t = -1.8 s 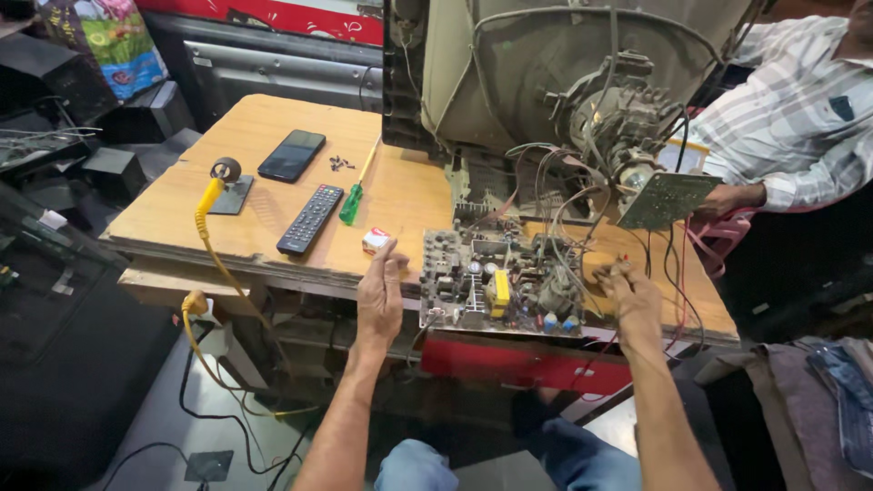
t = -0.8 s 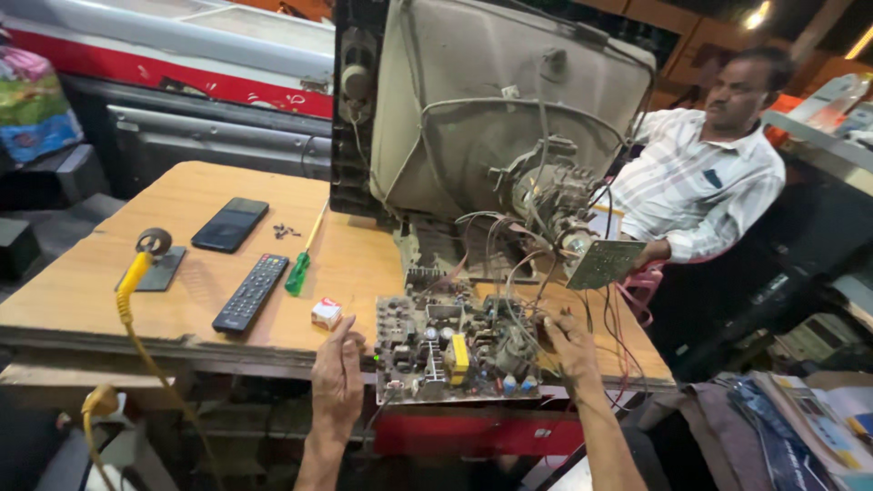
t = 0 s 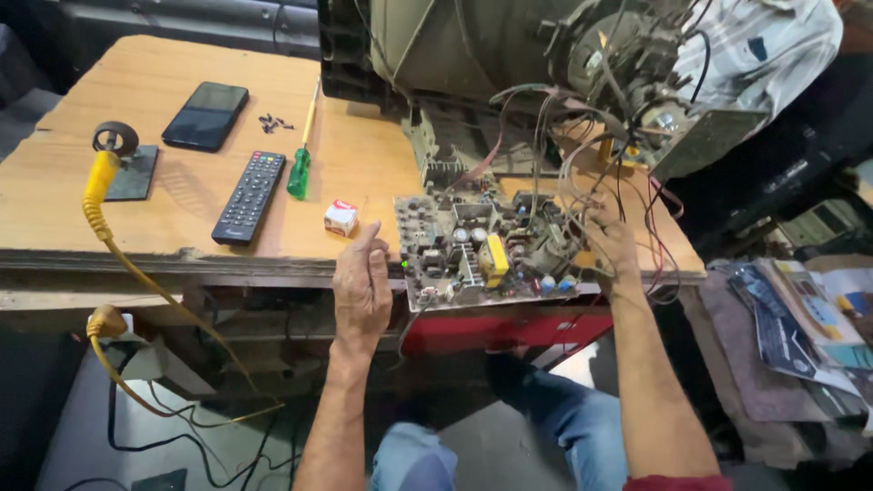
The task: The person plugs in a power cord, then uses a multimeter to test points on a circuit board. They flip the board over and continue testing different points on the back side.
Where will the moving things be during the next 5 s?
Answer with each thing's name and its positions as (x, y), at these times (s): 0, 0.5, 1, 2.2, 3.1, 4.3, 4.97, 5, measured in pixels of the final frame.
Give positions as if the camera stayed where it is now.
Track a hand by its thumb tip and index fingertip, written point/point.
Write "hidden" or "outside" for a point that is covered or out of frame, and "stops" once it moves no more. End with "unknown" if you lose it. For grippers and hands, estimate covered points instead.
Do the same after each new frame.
black multimeter probe: (589, 222) (602, 212) (612, 220) (609, 230) hidden hidden hidden hidden
left hand: (376, 250)/(375, 226) (390, 242)/(387, 217) (391, 245)/(387, 220) (381, 258)/(379, 228) (636, 175)/(616, 142) (665, 143)/(644, 136) (671, 128)/(686, 104) (674, 128)/(687, 102)
right hand: (580, 217)/(571, 214) (587, 213)/(583, 206) (592, 216)/(585, 216) (597, 228)/(590, 222) (587, 213)/(598, 187) (599, 233)/(601, 220) (597, 234)/(597, 214) (596, 233)/(598, 212)

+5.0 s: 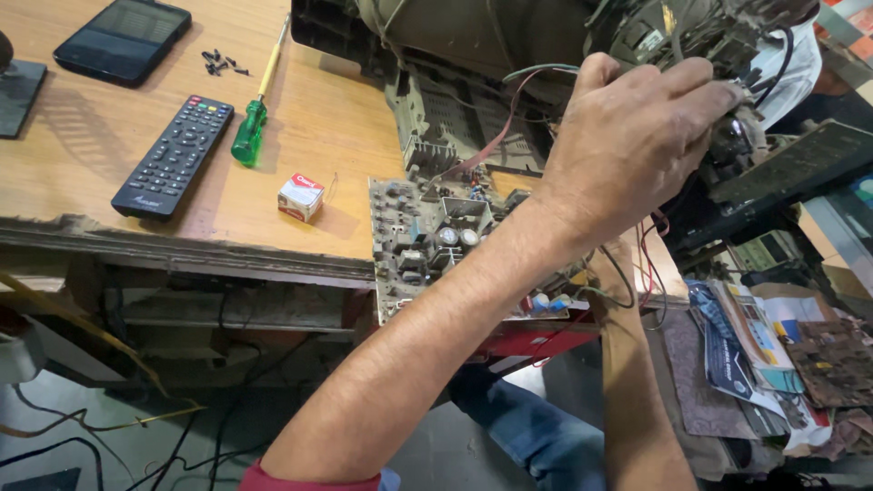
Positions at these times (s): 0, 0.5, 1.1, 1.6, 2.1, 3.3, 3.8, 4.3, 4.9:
black multimeter probe: hidden hidden hidden (555, 216) (546, 205) (547, 221) (547, 214) (569, 222) (587, 223)
left hand: (706, 128)/(729, 99) (728, 141)/(723, 111) (538, 125)/(532, 98) (277, 157)/(272, 156) (313, 160)/(264, 117) (311, 165)/(271, 145) (311, 166)/(272, 150) (319, 164)/(275, 133) (332, 167)/(293, 153)
right hand: (578, 233)/(581, 210) (582, 230)/(587, 209) (571, 232)/(567, 220) (544, 217)/(540, 212) (534, 208)/(532, 206) (533, 228)/(528, 225) (537, 220)/(534, 227) (549, 217)/(547, 219) (565, 223)/(571, 193)

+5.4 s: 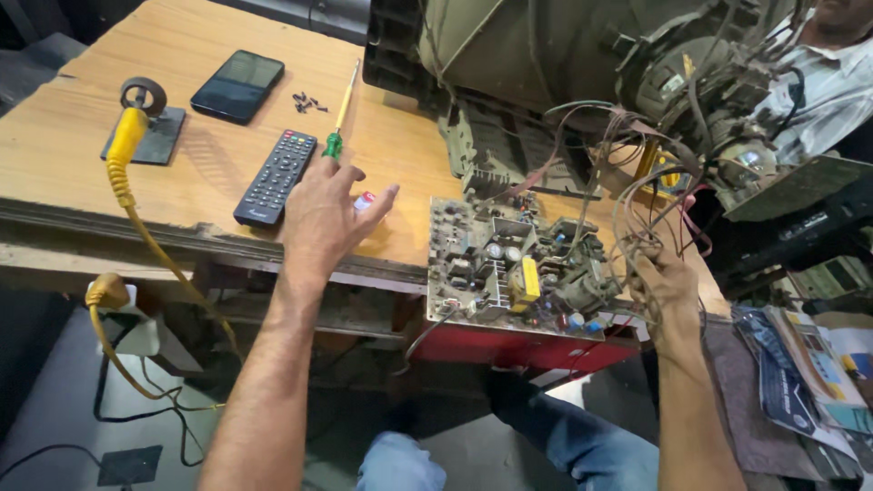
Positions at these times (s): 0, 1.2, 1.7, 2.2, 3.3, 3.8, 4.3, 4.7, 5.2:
black remote control: (276, 179) (276, 179) (276, 179) (282, 141) outside outside (220, 85) (242, 136) (201, 186)
black multimeter probe: (644, 254) (638, 266) (633, 269) (629, 272) hidden hidden hidden (607, 285) (606, 296)
left hand: (392, 191)/(358, 181) (378, 185)/(348, 178) (369, 175)/(349, 175) (292, 169)/(272, 133) outside outside (281, 76)/(223, 7) (246, 133)/(212, 86) (253, 152)/(243, 125)
right hand: (637, 258)/(630, 259) (617, 268)/(617, 268) (614, 262)/(615, 263) (619, 255)/(609, 259) unknown

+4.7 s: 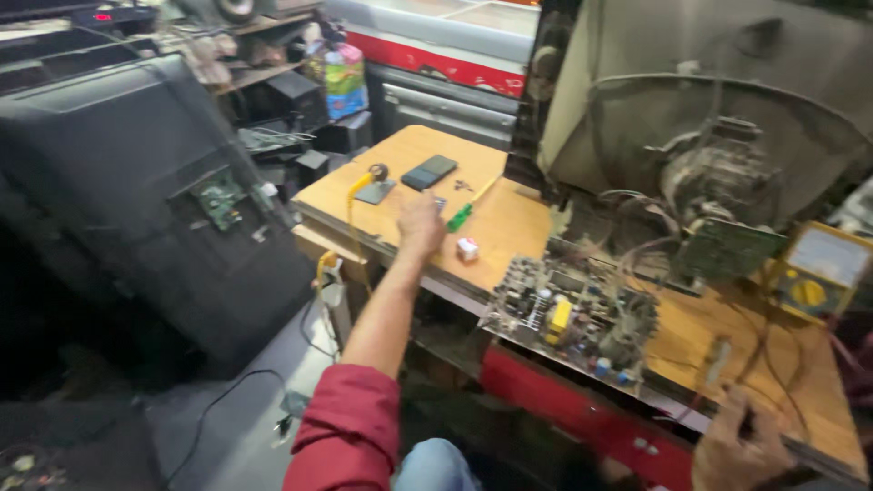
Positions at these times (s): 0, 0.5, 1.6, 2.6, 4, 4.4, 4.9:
black remote control: (434, 209) (406, 232) (426, 233) stops
black multimeter probe: (746, 420) (727, 421) (728, 428) (733, 434) (753, 447) (753, 448) (800, 464)
left hand: (438, 208)/(429, 181) (440, 221)/(439, 205) (467, 235)/(459, 226) (463, 235)/(459, 233) stops
right hand: (736, 393)/(729, 390) (721, 393)/(717, 392) (718, 401)/(715, 398) (722, 406)/(717, 405) (741, 421)/(735, 415) (741, 421)/(734, 415) (788, 435)/(781, 430)

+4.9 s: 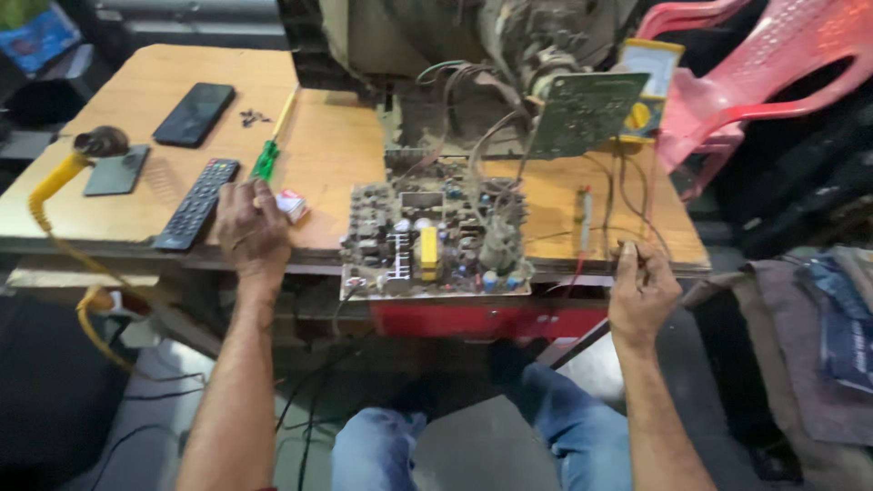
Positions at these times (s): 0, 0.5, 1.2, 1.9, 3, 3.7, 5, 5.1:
black multimeter probe: (641, 267) (614, 256) (637, 253) (680, 251) (624, 269) (627, 295) (575, 241) (576, 241)
left hand: (258, 182)/(261, 187) (270, 182)/(269, 183) (284, 183)/(281, 183) (304, 195)/(300, 201) (276, 189)/(277, 210) (254, 199)/(252, 227) (277, 203)/(271, 218) (278, 211)/(274, 223)
right hand: (629, 248)/(623, 246) (602, 243)/(604, 231) (623, 238)/(625, 231) (667, 227)/(675, 227) (606, 252)/(607, 249) (605, 274)/(607, 257) (564, 231)/(569, 224) (566, 232)/(569, 223)

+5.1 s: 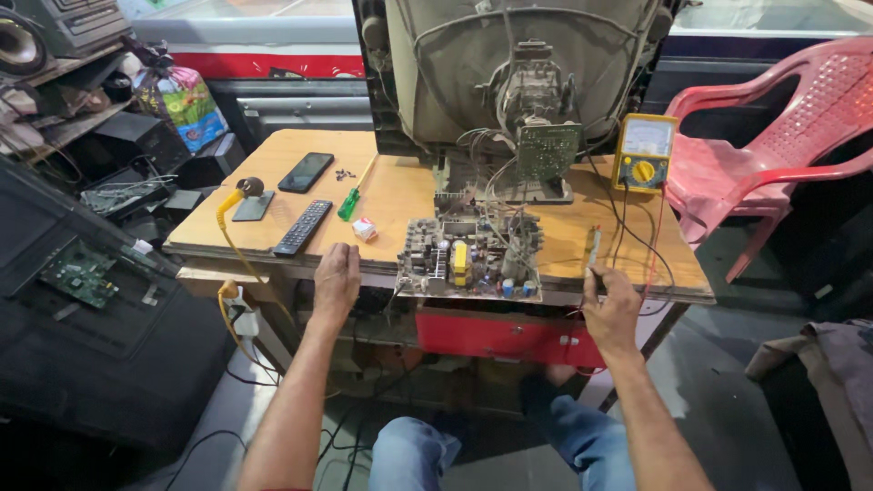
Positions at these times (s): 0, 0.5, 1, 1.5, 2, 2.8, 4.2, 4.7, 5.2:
TV main circuit board: (469, 259) (469, 259) (469, 259) (469, 259) (469, 259) (466, 263) (446, 294) (449, 308) (477, 271)
black multimeter probe: (600, 282) (610, 281) (611, 278) (564, 259) (555, 236) hidden hidden hidden hidden
black power cord: (390, 306) (390, 306) (390, 306) (390, 306) (390, 306) (387, 312) (324, 314) (346, 351) (383, 335)
left hand: (355, 245)/(351, 255) (365, 259)/(363, 263) (368, 270)/(366, 270) (352, 262)/(349, 262) (354, 303)/(357, 303) (397, 315)/(395, 307) (344, 313)/(341, 314) (363, 356)/(363, 362) (401, 336)/(404, 347)
right hand: (590, 274)/(593, 267) (600, 274)/(603, 265) (599, 268)/(604, 262) (554, 257)/(555, 250) (545, 233)/(551, 232) (535, 221)/(535, 220) (563, 259)/(556, 253) (553, 249)/(548, 249) (549, 206)/(557, 229)

